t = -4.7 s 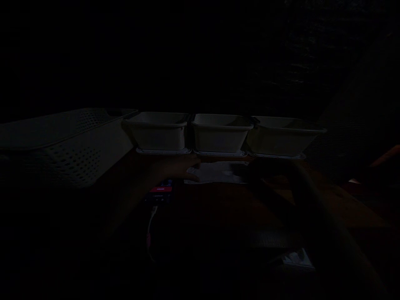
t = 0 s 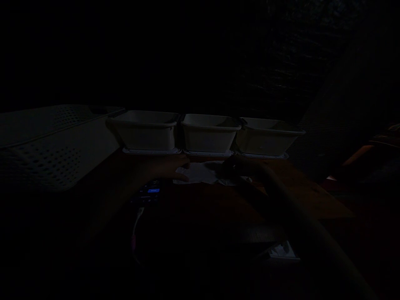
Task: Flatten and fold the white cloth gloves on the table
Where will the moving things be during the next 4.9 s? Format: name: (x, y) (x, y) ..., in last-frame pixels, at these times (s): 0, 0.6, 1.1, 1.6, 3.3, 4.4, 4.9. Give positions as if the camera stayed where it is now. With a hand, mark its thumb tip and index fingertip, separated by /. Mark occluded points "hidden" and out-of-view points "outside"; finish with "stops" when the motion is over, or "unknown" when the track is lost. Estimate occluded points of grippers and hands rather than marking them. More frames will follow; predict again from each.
white cloth gloves: (207, 173) (207, 173) (217, 172) stops
right hand: (224, 175)/(226, 177) (227, 171)/(225, 172) (188, 181)/(188, 181) (165, 201)/(160, 195) (179, 176)/(174, 173) (166, 179)/(164, 166) (170, 172)/(167, 166)

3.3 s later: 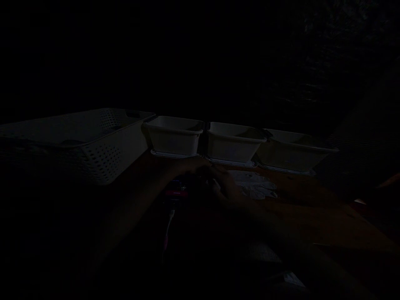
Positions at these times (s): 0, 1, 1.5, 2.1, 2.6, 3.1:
left hand: (207, 174)/(211, 174) (196, 149)/(192, 152) (195, 151)/(192, 153) (196, 151)/(193, 153) (195, 151)/(192, 153) (196, 150)/(197, 152)
right hand: (209, 183)/(203, 180) (191, 184)/(188, 171) (197, 177)/(193, 171) (196, 182)/(194, 179) (195, 184)/(190, 178) (200, 181)/(193, 172)

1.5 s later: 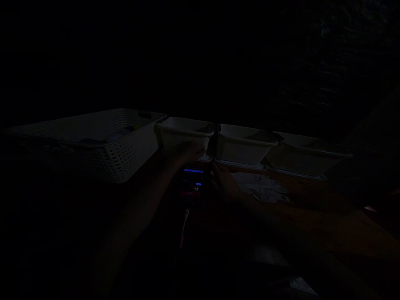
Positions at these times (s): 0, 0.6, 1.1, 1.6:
right hand: (209, 178)/(205, 172) (209, 183)/(206, 180) (207, 185)/(201, 178) (213, 182)/(205, 173)

